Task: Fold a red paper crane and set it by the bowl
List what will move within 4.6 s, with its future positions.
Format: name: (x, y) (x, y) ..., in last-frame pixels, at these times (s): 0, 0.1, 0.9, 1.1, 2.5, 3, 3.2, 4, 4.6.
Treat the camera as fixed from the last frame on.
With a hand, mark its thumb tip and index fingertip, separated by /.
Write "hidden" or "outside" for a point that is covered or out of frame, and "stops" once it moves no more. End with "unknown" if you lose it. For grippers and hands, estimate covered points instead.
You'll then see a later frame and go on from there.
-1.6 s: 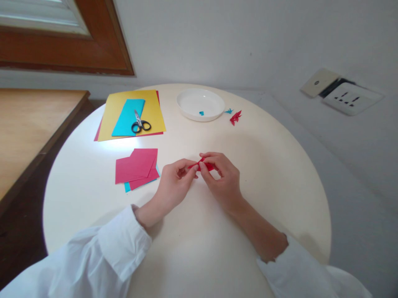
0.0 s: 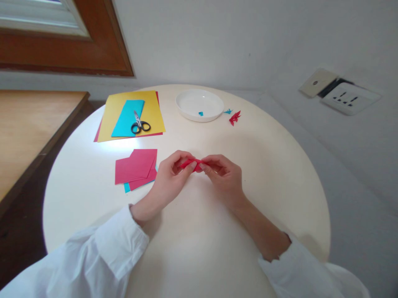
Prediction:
left hand: (197, 162)/(196, 161) (198, 163)/(197, 161) (195, 164)/(194, 164) (196, 164)/(194, 165) (196, 165)/(190, 169) (197, 167)/(189, 170) (196, 166)/(189, 169) (195, 166)/(187, 163) (192, 162)/(185, 162)
right hand: (199, 165)/(201, 163) (200, 165)/(202, 163) (199, 168)/(199, 167) (198, 168)/(199, 167) (195, 168)/(201, 169) (196, 168)/(200, 170) (195, 169)/(200, 171) (196, 169)/(200, 171) (201, 163)/(203, 165)

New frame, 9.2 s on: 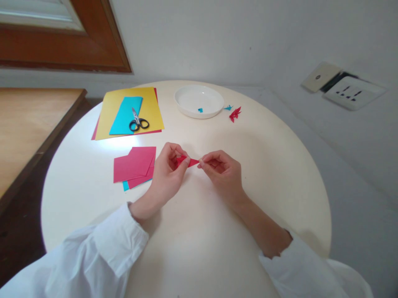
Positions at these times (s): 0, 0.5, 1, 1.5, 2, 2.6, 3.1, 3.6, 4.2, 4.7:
left hand: (190, 158)/(183, 156) (190, 158)/(183, 156) (190, 159)/(183, 156) (191, 159)/(184, 157) (185, 155)/(180, 155) (192, 162)/(189, 160) (192, 162)/(188, 160) (191, 160)/(187, 159) (195, 165)/(190, 162) (195, 165)/(190, 160)

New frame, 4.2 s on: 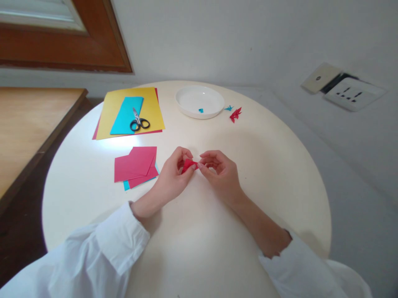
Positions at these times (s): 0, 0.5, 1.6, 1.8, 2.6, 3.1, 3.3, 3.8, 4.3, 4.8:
folded red paper: (189, 165) (190, 165) (190, 164) (190, 164) (190, 163) (191, 163) (193, 161) (196, 159) stops

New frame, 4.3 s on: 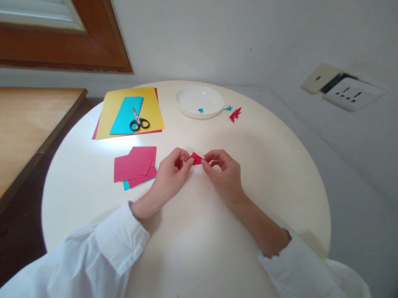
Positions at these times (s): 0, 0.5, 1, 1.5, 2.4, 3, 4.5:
right hand: (203, 161)/(204, 159) (202, 161)/(204, 158) (201, 162)/(198, 159) (201, 164)/(195, 162) (201, 164)/(190, 161) (201, 164)/(191, 160) (202, 158)/(200, 158)

